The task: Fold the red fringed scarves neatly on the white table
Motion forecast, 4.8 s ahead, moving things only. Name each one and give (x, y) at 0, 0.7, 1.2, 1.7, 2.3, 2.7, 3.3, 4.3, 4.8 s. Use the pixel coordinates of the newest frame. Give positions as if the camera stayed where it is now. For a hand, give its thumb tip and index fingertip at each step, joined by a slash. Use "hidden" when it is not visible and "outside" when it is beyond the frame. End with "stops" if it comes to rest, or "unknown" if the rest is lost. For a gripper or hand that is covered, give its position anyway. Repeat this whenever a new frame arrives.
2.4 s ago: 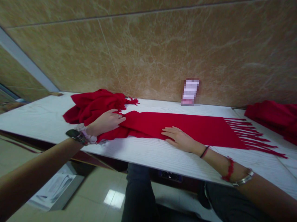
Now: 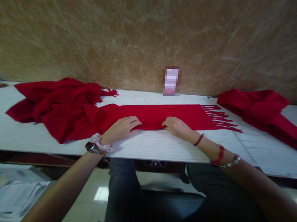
red fringed scarf: (128, 112) (125, 113) (125, 114) (122, 114) (123, 114) (123, 113) (122, 114) (122, 113) (143, 119)
left hand: (139, 127)/(141, 125) (136, 126)/(143, 125) (152, 130)/(158, 127) (157, 118)/(160, 111) unknown
right hand: (164, 127)/(163, 128) (166, 127)/(165, 128) (167, 129)/(161, 130) (167, 131)/(162, 130) (166, 120)/(163, 113) (202, 113)/(200, 109) (178, 111)/(176, 105) (169, 119)/(167, 112) (163, 135)/(161, 132)

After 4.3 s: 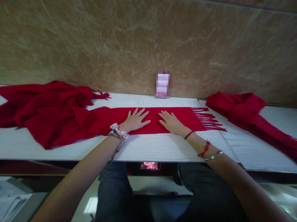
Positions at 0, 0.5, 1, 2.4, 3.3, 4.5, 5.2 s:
red fringed scarf: (114, 117) (135, 122) (137, 122) (129, 118) (131, 115) (129, 120) (129, 120)
left hand: (150, 121)/(149, 112) (148, 109)/(150, 106) (150, 109)/(150, 109) (179, 100)/(178, 101) (177, 130)/(180, 116) (149, 133)/(163, 131) (153, 136)/(164, 132)
right hand: (160, 121)/(158, 114) (154, 137)/(152, 135) (153, 134)/(152, 135) (199, 119)/(190, 115) (194, 130)/(189, 127) (192, 132)/(183, 129) (192, 134)/(185, 133)

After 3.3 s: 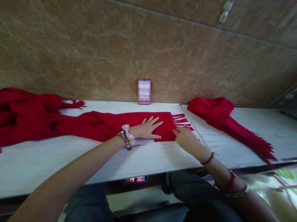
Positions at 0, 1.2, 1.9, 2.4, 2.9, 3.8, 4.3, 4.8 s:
red fringed scarf: (109, 126) (105, 132) (105, 132) (106, 133) (106, 131) (104, 135) (105, 132) (105, 131)
left hand: (160, 138)/(163, 122) (130, 145)/(146, 141) (134, 147)/(147, 140) (148, 140)/(154, 138) (145, 137)/(149, 137) (148, 145)/(152, 147) unknown
right hand: (176, 136)/(172, 133) (174, 138)/(166, 136) (174, 141)/(168, 140) (169, 137)/(166, 139) (169, 136)/(168, 137) (170, 146)/(169, 148) (159, 120)/(155, 116) (163, 116)/(161, 110)

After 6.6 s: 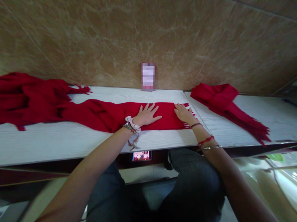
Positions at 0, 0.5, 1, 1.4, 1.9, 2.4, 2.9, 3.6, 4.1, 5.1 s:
right hand: (176, 110)/(174, 105) (168, 112)/(166, 107) (168, 112)/(166, 105) (179, 110)/(178, 103) (173, 116)/(170, 109) (166, 114)/(165, 106) (164, 112)/(165, 104) (162, 111)/(162, 103) (162, 113)/(161, 107) (170, 105)/(168, 101)

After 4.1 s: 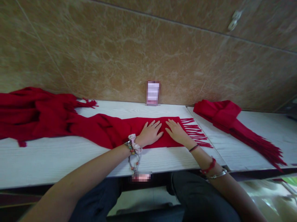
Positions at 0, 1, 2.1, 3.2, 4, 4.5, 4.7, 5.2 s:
right hand: (166, 128)/(165, 121) (174, 120)/(172, 116) (166, 128)/(165, 121) (174, 128)/(172, 120) (165, 132)/(163, 125) (169, 127)/(167, 119) (168, 129)/(167, 122) (170, 124)/(168, 116)

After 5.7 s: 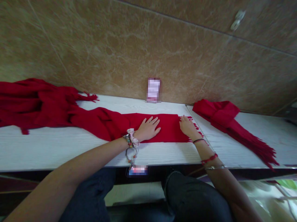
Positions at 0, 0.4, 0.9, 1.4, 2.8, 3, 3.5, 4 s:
red fringed scarf: (116, 125) (117, 125) (117, 125) (116, 125) (119, 118) (119, 114) (137, 123) (138, 125)
left hand: (160, 128)/(160, 121) (160, 128)/(159, 121) (160, 128)/(159, 120) (160, 128)/(160, 120) (146, 127)/(146, 120) (139, 122)/(141, 119) (130, 120)/(134, 121) (125, 127)/(131, 129)
right hand: (180, 121)/(180, 116) (165, 121)/(164, 116) (166, 123)/(167, 116) (182, 126)/(181, 120) (172, 125)/(171, 119) (179, 124)/(177, 119) (152, 131)/(148, 122) (153, 132)/(149, 125)

